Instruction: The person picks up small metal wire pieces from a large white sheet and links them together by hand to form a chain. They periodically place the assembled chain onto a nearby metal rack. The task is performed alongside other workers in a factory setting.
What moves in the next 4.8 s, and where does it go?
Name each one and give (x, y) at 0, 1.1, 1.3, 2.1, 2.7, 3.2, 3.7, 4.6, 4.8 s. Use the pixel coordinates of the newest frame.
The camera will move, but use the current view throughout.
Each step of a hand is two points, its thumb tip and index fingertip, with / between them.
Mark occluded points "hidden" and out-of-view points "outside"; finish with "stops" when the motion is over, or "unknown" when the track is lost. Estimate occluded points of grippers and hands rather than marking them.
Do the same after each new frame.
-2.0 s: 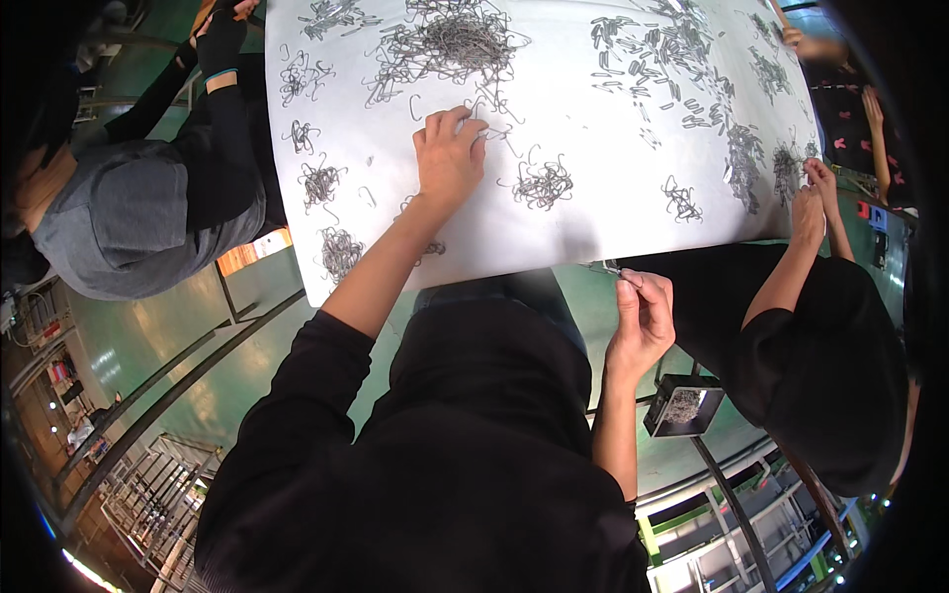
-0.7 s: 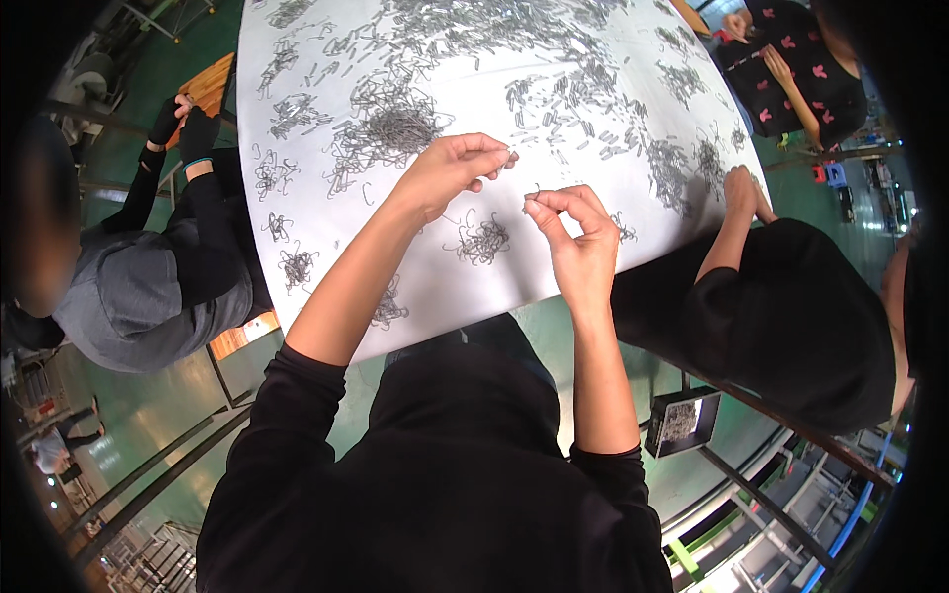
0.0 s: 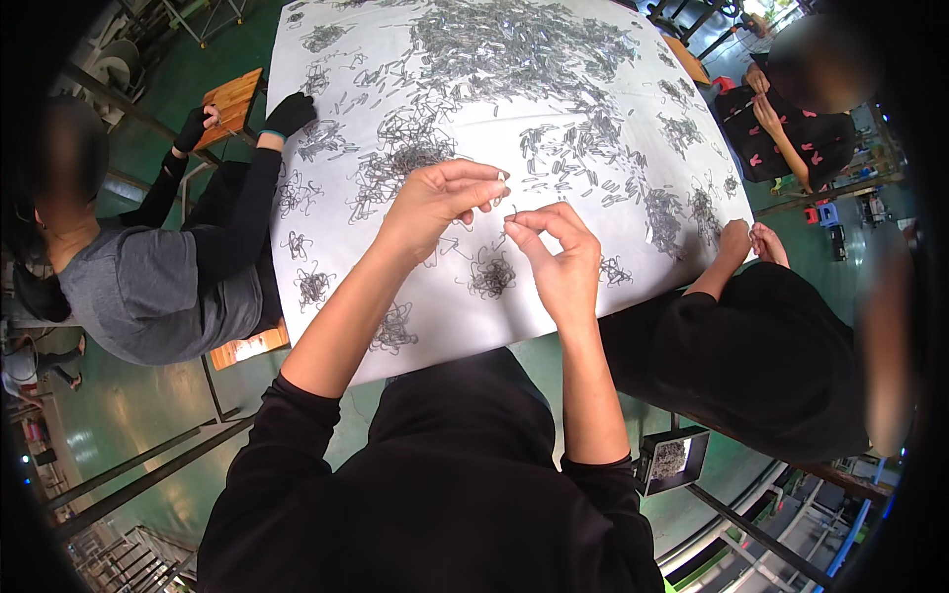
linked metal wire chain: (507, 222) (430, 164) (430, 175) hidden hidden (522, 341) (593, 320) (487, 275) (464, 275)
bunch of flat oval metal links: (552, 151) (544, 151) (525, 182) (528, 191) stops
flat oval metal link: (503, 176) (414, 159) (407, 173) hidden hidden hidden hidden hidden hidden
flat oval metal link: hidden hidden hidden hidden hidden hidden hidden (494, 248) (468, 248)
left hand: (497, 187)/(495, 182) (414, 167)/(411, 152) (406, 179)/(401, 164) (456, 381)/(454, 370) (455, 371)/(455, 361) (513, 347)/(524, 330) (541, 248)/(539, 237) (487, 261)/(489, 254) (461, 264)/(462, 252)
right hand: (512, 229)/(513, 221) (520, 164)/(523, 139) (505, 216)/(499, 184) (468, 252)/(473, 248) (494, 295)/(492, 291) (541, 341)/(544, 338) (601, 322)/(609, 324) (489, 282)/(494, 279) (466, 276)/(472, 273)

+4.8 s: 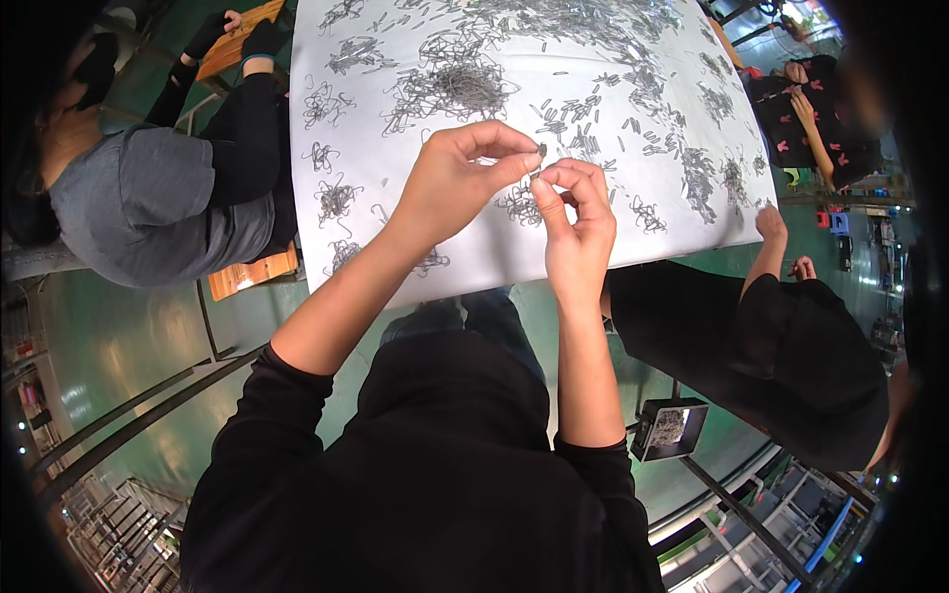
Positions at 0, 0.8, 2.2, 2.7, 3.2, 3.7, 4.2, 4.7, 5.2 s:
linked metal wire chain: (531, 181) (486, 135) (590, 178) (667, 261) (652, 318) (596, 323) (581, 318) (555, 320) (530, 322)
flat oval metal link: (541, 151) (499, 94) hidden hidden hidden hidden hidden hidden hidden
flat oval metal link: hidden hidden hidden (604, 177) (615, 212) (628, 262) (585, 316) hidden hidden
left hand: (535, 165)/(532, 156) (490, 106)/(492, 99) (569, 185)/(574, 173) (606, 180)/(608, 175) (599, 184)/(606, 180) (621, 270)/(619, 265) (569, 317)/(577, 310) (527, 324)/(530, 314) (530, 327)/(533, 319)
right hand: (535, 182)/(539, 181) (497, 128)/(500, 127) (605, 167)/(601, 166) (690, 274)/(695, 275) (667, 336)/(671, 339) (609, 328)/(612, 328) (564, 324)/(570, 323) (503, 169)/(503, 170) (552, 222)/(552, 222)

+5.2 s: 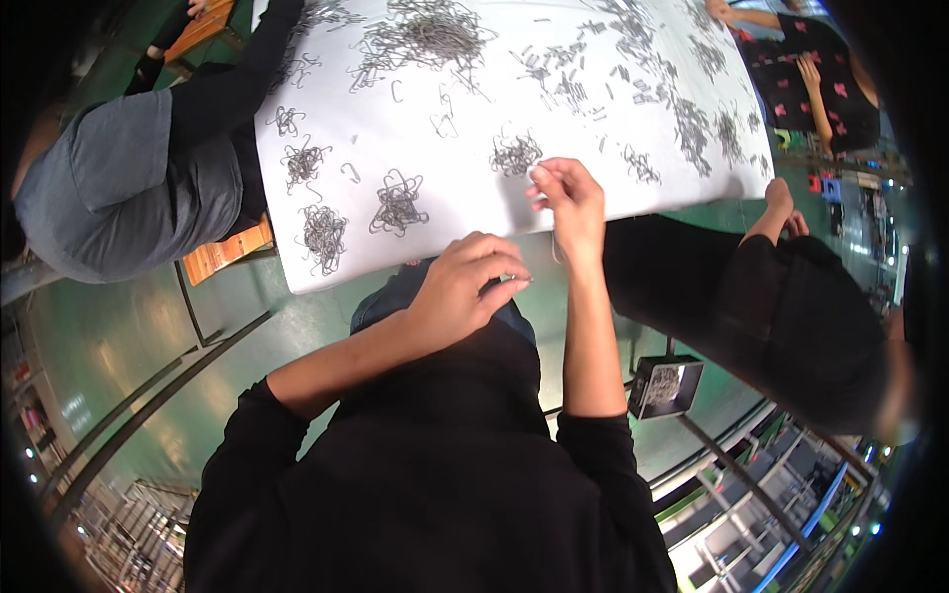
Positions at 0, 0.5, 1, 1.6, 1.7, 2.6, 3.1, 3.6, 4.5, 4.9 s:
linked metal wire chain: (519, 279) (571, 286) (620, 276) (598, 282) (595, 280) hidden hidden hidden (599, 270) (590, 268)
flat oval metal link: hidden hidden hidden (600, 138) (604, 159) hidden hidden hidden hidden hidden
bent wire hook: (535, 172) (596, 289) (639, 293) hidden hidden hidden hidden hidden hidden hidden
bent wire hook: hidden hidden hidden hidden hidden hidden (472, 100) (586, 235) (622, 301) hidden
left hand: (519, 285)/(523, 276) (559, 286)/(570, 277) (604, 237)/(611, 230) (599, 147)/(599, 139) (600, 166)/(598, 159) (539, 282)/(546, 273) (531, 281)/(532, 272) (538, 290)/(545, 283) (584, 149)/(589, 140) (597, 156)/(593, 148)
right hand: (538, 170)/(538, 170) (591, 294)/(593, 292) (629, 294)/(636, 296) (605, 291)/(610, 292) (600, 287)/(606, 288) (549, 194)/(552, 189) (476, 103)/(482, 107) (584, 241)/(580, 238) (609, 297)/(617, 299) (597, 285)/(603, 284)

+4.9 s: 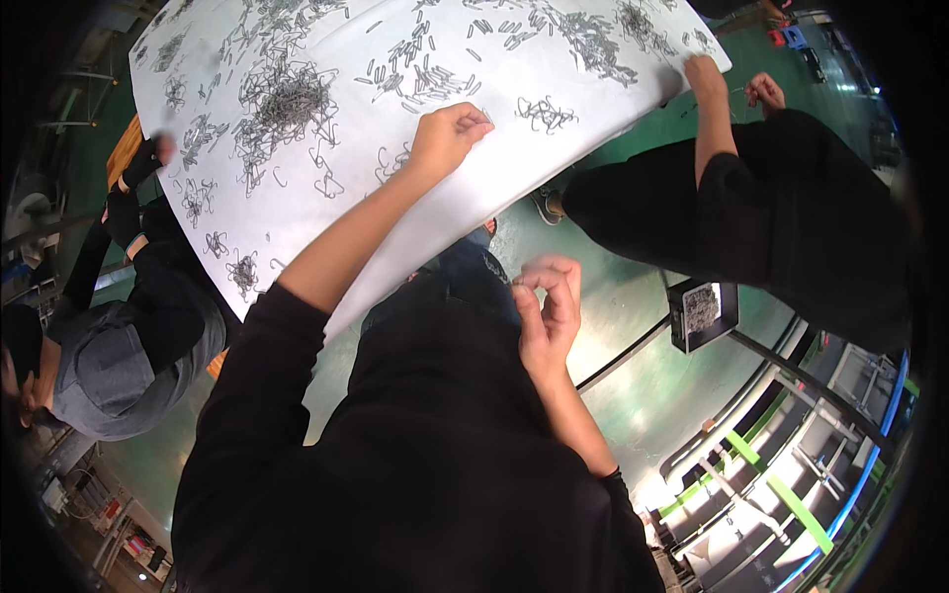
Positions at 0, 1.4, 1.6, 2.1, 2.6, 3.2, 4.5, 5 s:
linked metal wire chain: (497, 271) hidden hidden hidden (479, 306) (507, 267) hidden hidden
bent wire hook: hidden hidden (325, 154) (442, 208) (499, 294) (543, 291) hidden hidden
left hand: (488, 131)/(483, 125) (446, 323)/(440, 315) (442, 319)/(436, 312) (444, 323)/(444, 316) (474, 306)/(474, 279) (485, 125)/(488, 113) (450, 320)/(454, 311) (450, 318)/(449, 309)
right hand: (513, 285)/(518, 282) (332, 152)/(341, 142) (329, 161)/(338, 154) (443, 214)/(440, 219) (499, 301)/(498, 298) (529, 288)/(536, 286) (466, 239)/(470, 234) (338, 150)/(338, 143)

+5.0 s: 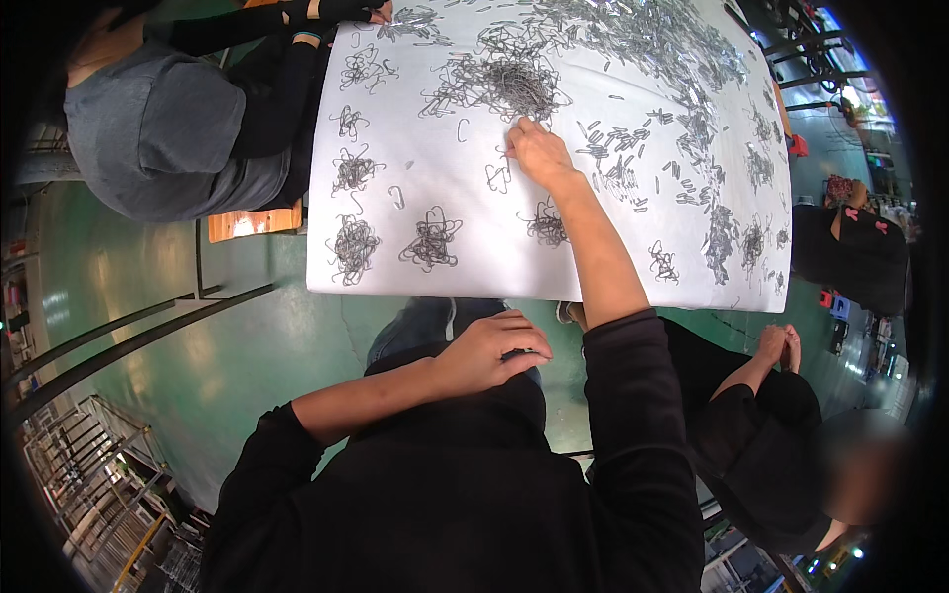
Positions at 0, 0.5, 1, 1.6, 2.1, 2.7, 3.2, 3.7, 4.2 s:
linked metal wire chain: hidden hidden (559, 369) (605, 365) (618, 347) (576, 354) (573, 364) hidden hidden
flat oval metal link: hidden hidden hidden hidden (632, 204) (612, 301) (587, 360) hidden hidden
bent wire hook: hidden (537, 161) (599, 371) (626, 370) (621, 376) hidden hidden hidden hidden
left hand: (540, 364)/(544, 356) (533, 366)/(539, 363) (554, 371)/(567, 368) (597, 365)/(618, 357) (629, 208)/(630, 199) (605, 304)/(607, 298) (578, 362)/(585, 354) (558, 360)/(564, 353) (537, 350)/(546, 347)
right hand: (509, 151)/(514, 146) (540, 172)/(544, 169) (594, 376)/(594, 372) (618, 373)/(619, 373) (614, 373)/(620, 373) (581, 368)/(586, 366) (560, 362)/(566, 360) (540, 182)/(540, 180) (524, 170)/(525, 166)

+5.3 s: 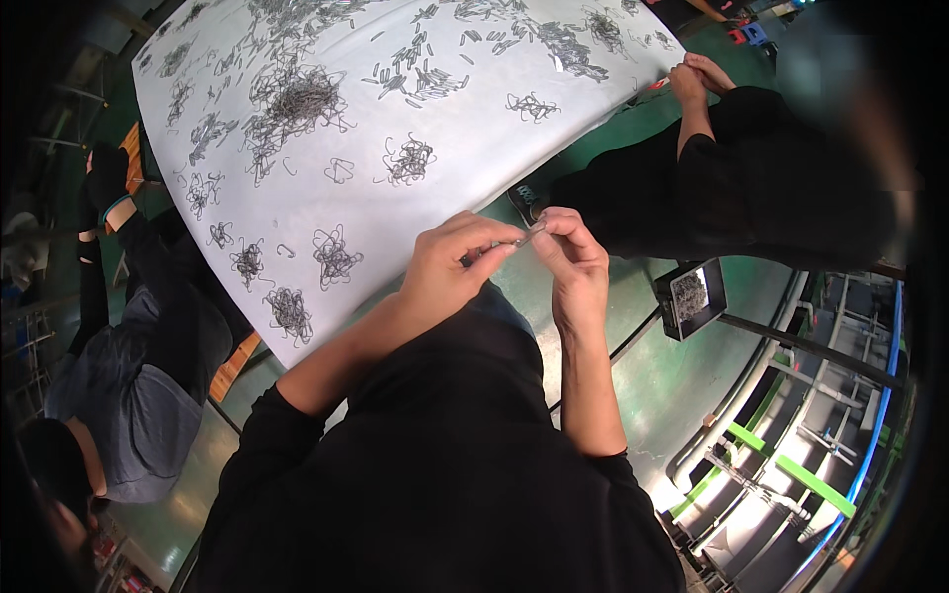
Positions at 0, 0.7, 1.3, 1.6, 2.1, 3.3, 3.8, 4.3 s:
linked metal wire chain: (522, 240) (509, 218) hidden hidden hidden hidden (460, 266) (494, 230)
bent wire hook: hidden hidden hidden hidden hidden (357, 151) (482, 240) (509, 221)
left hand: (505, 250)/(519, 231) (404, 115)/(406, 110) (461, 163)/(461, 157) (473, 237)/(475, 224) (464, 273)/(469, 260) (452, 273)/(451, 263) (450, 272)/(455, 262) (477, 239)/(483, 227)
right hand: (533, 239)/(539, 232) (530, 242)/(534, 236) (489, 241)/(484, 236) (475, 258)/(477, 250) (469, 283)/(477, 279) (365, 152)/(361, 149) (477, 251)/(481, 246) (498, 237)/(505, 233)

